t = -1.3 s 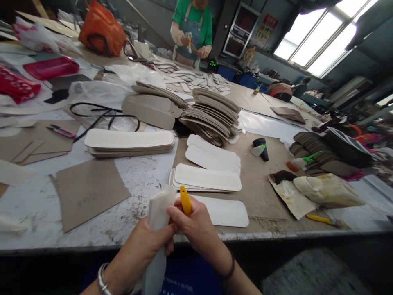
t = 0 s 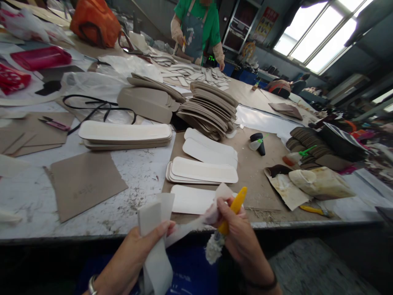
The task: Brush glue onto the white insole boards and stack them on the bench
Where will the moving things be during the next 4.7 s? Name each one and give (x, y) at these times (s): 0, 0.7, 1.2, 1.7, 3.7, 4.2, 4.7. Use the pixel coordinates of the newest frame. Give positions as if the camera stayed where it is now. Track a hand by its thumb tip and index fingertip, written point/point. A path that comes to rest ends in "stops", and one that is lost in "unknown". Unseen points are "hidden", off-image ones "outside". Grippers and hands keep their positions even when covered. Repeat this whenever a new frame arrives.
yellow-handled glue brush: (227, 221) (192, 191) (186, 193) (182, 195) (235, 198) (236, 198) (249, 197)
bundle of thin white strips: (155, 246) (153, 217) hidden hidden hidden hidden (154, 219)
thin translucent white strip: (195, 225) (208, 216) (208, 220) (206, 223) (197, 207) (196, 206) (198, 166)
left hand: (173, 218)/(174, 221) (177, 194)/(163, 206) unknown
right hand: (218, 200)/(219, 205) (182, 198)/(189, 202) (181, 199)/(186, 201) (181, 200)/(185, 199) (228, 201)/(228, 203) (228, 201)/(227, 202) (240, 194)/(240, 201)

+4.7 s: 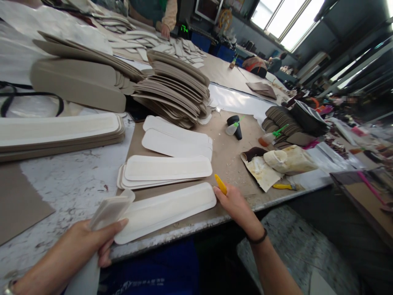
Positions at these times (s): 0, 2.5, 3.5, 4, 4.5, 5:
yellow-handled glue brush: (223, 188) (227, 172) (307, 152) (296, 151) (320, 173) (177, 209)
bundle of thin white strips: (95, 250) hidden hidden hidden (103, 234) (94, 241)
white insole board: hidden (151, 192) (177, 206) stops
right hand: (215, 187)/(216, 194) (211, 174)/(218, 178) (310, 141)/(300, 149) (290, 153)/(288, 153) (312, 156)/(304, 163) (178, 200)/(175, 203)

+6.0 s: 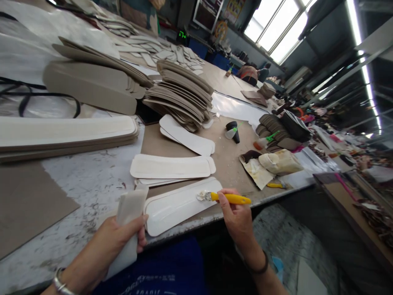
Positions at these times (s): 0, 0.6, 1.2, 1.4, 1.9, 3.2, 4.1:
yellow-handled glue brush: (222, 197) (231, 204) (197, 235) (192, 226) (238, 204) (188, 225) (246, 207)
bundle of thin white strips: (127, 231) (129, 229) (128, 229) (130, 231) (124, 232) (136, 269) (114, 266)
thin translucent white strip: hidden hidden hidden hidden hidden (153, 212) (241, 237)
left hand: (153, 213)/(143, 238) (151, 215)/(143, 242) (151, 214)/(145, 241) (155, 214)/(145, 240) (149, 214)/(141, 241) (165, 237)/(169, 237) (144, 223)/(139, 230)
right hand: (221, 194)/(217, 195) (226, 202)/(221, 199) (194, 236)/(188, 229) (191, 228)/(186, 223) (236, 201)/(230, 199) (164, 216)/(166, 222) (222, 206)/(225, 211)

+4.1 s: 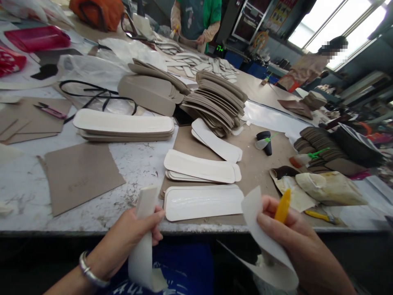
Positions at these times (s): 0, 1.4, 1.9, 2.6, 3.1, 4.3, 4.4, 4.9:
yellow-handled glue brush: (279, 220) (202, 199) (242, 195) (238, 194) (253, 197) (244, 204) (241, 197) (251, 166)
bundle of thin white strips: (143, 238) (151, 226) (154, 217) (158, 208) (154, 212) (115, 217) (114, 211) (138, 185)
white insole board: (206, 202) (206, 202) (206, 202) (206, 202) (206, 202) (187, 201) (184, 194) (197, 169)
thin translucent white strip: (270, 250) (208, 216) (202, 203) (199, 204) (202, 205) (188, 201) (185, 194) (197, 169)
left hand: (171, 209)/(164, 215) (179, 202)/(163, 214) (178, 204)/(162, 221) (180, 205)/(165, 223) (174, 202)/(161, 220) (145, 194)/(129, 210) (142, 188)/(123, 207) (163, 155)/(149, 169)
right hand: (249, 211)/(251, 219) (196, 205)/(200, 207) (235, 196)/(236, 200) (231, 196)/(234, 198) (245, 194)/(244, 201) (233, 186)/(236, 197) (228, 178)/(232, 190) (239, 160)/(247, 174)

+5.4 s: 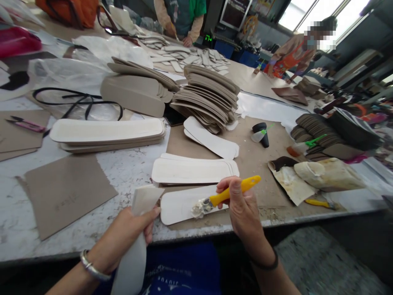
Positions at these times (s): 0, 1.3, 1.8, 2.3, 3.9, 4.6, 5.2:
yellow-handled glue brush: (225, 195) (248, 201) (239, 221) (212, 230) (219, 237) (197, 221) (243, 211)
bundle of thin white strips: (136, 239) (143, 231) (143, 233) (143, 234) hidden (154, 262) (125, 256)
thin translucent white strip: hidden hidden hidden hidden hidden (176, 211) (231, 245)
right hand: (235, 178)/(218, 189) (245, 198)/(242, 199) (236, 213)/(231, 213) (202, 228)/(199, 228) (216, 233)/(211, 235) (178, 217)/(180, 229) (220, 215)/(227, 220)

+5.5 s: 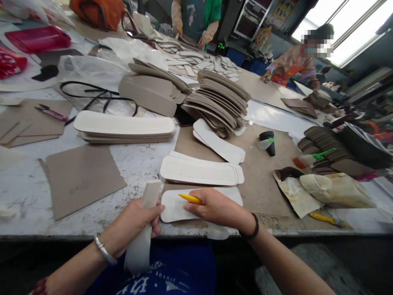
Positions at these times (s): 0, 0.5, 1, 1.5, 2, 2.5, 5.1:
yellow-handled glue brush: (198, 201) (181, 197) (177, 199) (244, 195) (238, 194) (246, 192) (247, 170)
bundle of thin white strips: (143, 226) (144, 219) (148, 225) (146, 222) (149, 214) (150, 212) (159, 164)
white insole board: (201, 204) (201, 204) (201, 204) (201, 204) (201, 204) (201, 204) (201, 172)
thin translucent white strip: (214, 227) (199, 211) (198, 210) (199, 204) (197, 206) (197, 206) (200, 172)
left hand: (173, 208)/(160, 219) (171, 203)/(158, 218) (177, 204)/(159, 220) (171, 207)/(156, 230) (172, 207)/(156, 226) (176, 207)/(158, 225) (180, 165)/(163, 175)
right hand: (185, 207)/(193, 213) (174, 201)/(180, 204) (173, 204)/(179, 203) (237, 198)/(237, 202) (234, 196)/(234, 197) (242, 195)/(242, 196) (232, 172)/(232, 170)

